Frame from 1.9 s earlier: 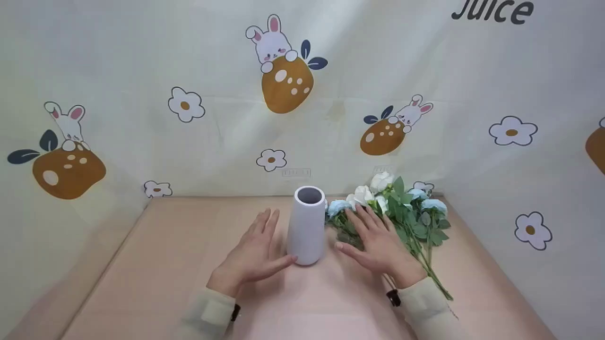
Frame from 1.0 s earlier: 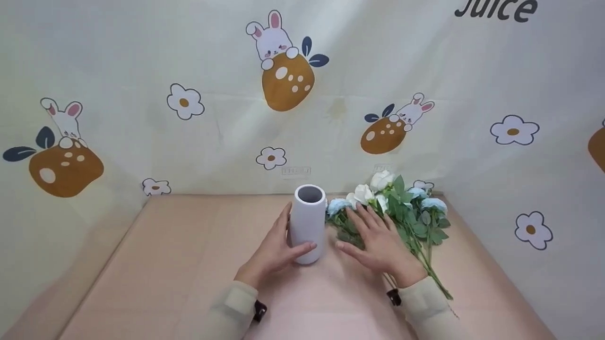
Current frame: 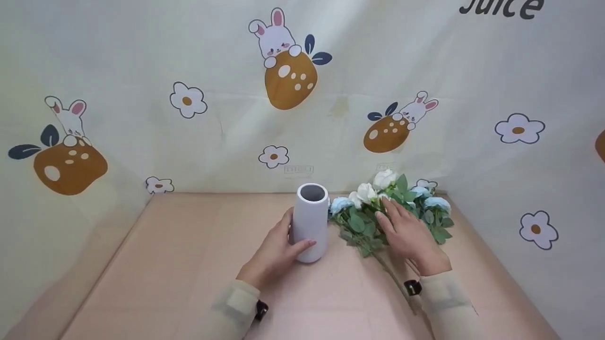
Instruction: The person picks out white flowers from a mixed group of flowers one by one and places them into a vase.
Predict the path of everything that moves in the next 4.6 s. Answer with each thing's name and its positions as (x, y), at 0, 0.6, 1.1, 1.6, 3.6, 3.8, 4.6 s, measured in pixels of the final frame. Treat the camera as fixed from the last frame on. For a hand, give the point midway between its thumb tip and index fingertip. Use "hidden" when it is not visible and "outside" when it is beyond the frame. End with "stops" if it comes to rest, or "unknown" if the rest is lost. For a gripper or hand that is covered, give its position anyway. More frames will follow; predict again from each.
right hand: (377, 209) (403, 244) (406, 244) (407, 243) (403, 250) (404, 249) (405, 240)

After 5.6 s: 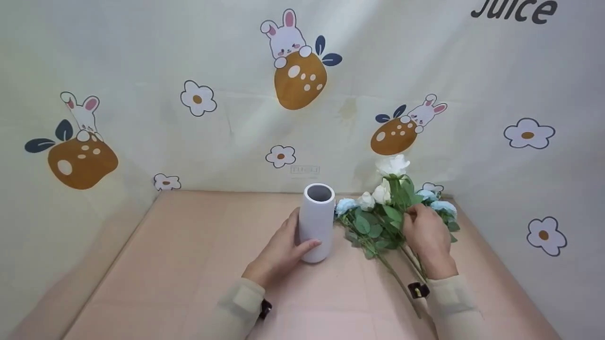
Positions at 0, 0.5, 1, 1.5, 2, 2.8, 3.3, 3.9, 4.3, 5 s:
white rose with leafy stem: (393, 170) (397, 160) (399, 157) (399, 155) (398, 156) (414, 151) (415, 148) (422, 131) (448, 155) (388, 161)
right hand: (404, 216) (403, 209) (402, 206) (402, 206) (401, 205) (398, 201) (388, 196) (378, 180) (378, 182) (341, 193)

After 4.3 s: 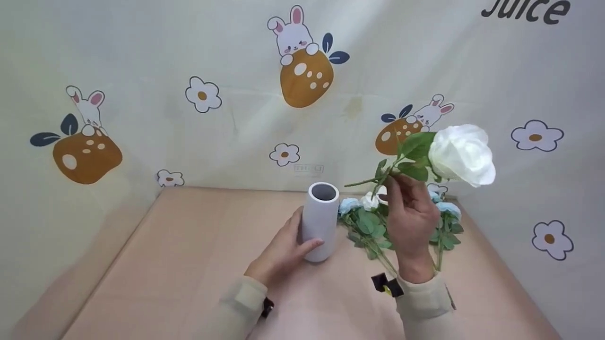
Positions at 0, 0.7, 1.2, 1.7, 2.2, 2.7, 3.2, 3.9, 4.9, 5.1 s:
white rose with leafy stem: (456, 157) (394, 161) (380, 164) (382, 168) (342, 168) stops
right hand: (384, 182) (345, 192) (339, 195) (338, 196) (332, 197) (337, 198) (344, 197) (366, 194) (387, 229) (388, 234)

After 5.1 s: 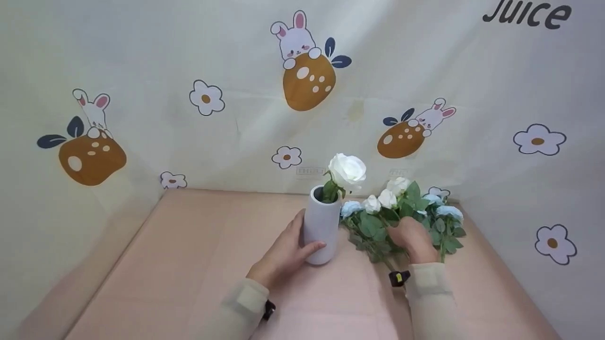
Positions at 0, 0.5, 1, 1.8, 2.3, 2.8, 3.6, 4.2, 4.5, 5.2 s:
white rose with leafy stem: (372, 204) (373, 205) (371, 206) (371, 206) (372, 198) (378, 177) (373, 156) (379, 143) (379, 139) (394, 126)
right hand: (390, 237) (389, 241) (396, 246) (395, 249) (395, 243) (398, 229) (386, 207) (386, 198) (385, 195) (385, 188)

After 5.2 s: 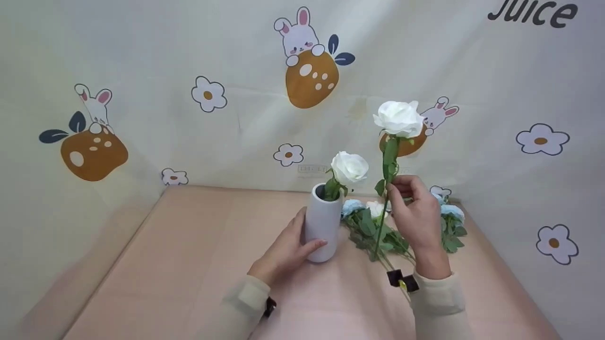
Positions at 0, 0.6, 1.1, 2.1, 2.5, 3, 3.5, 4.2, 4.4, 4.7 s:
white rose with leafy stem: (398, 124) (435, 118) (481, 143) (521, 180) (467, 184) (414, 181) (409, 178) (398, 168) (384, 172) (345, 173)
right hand: (387, 187) (392, 183) (396, 182) (402, 185) (380, 189) (360, 192) (352, 195) (344, 196) (337, 199) (330, 200)

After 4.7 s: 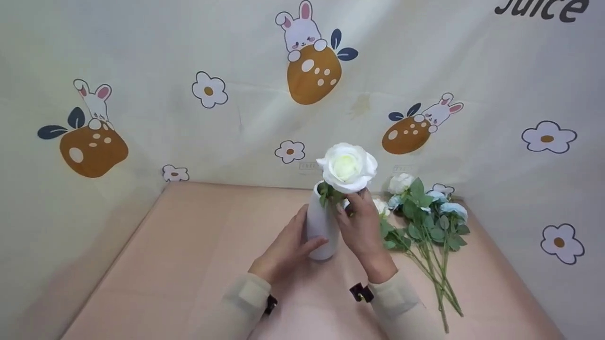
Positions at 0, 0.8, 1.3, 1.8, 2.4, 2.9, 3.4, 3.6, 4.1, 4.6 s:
white rose with leafy stem: (347, 170) (327, 151) (318, 154) (324, 155) stops
right hand: (332, 198) (322, 202) (316, 208) (329, 209) (362, 203) (384, 211) (395, 236) (398, 242) stops

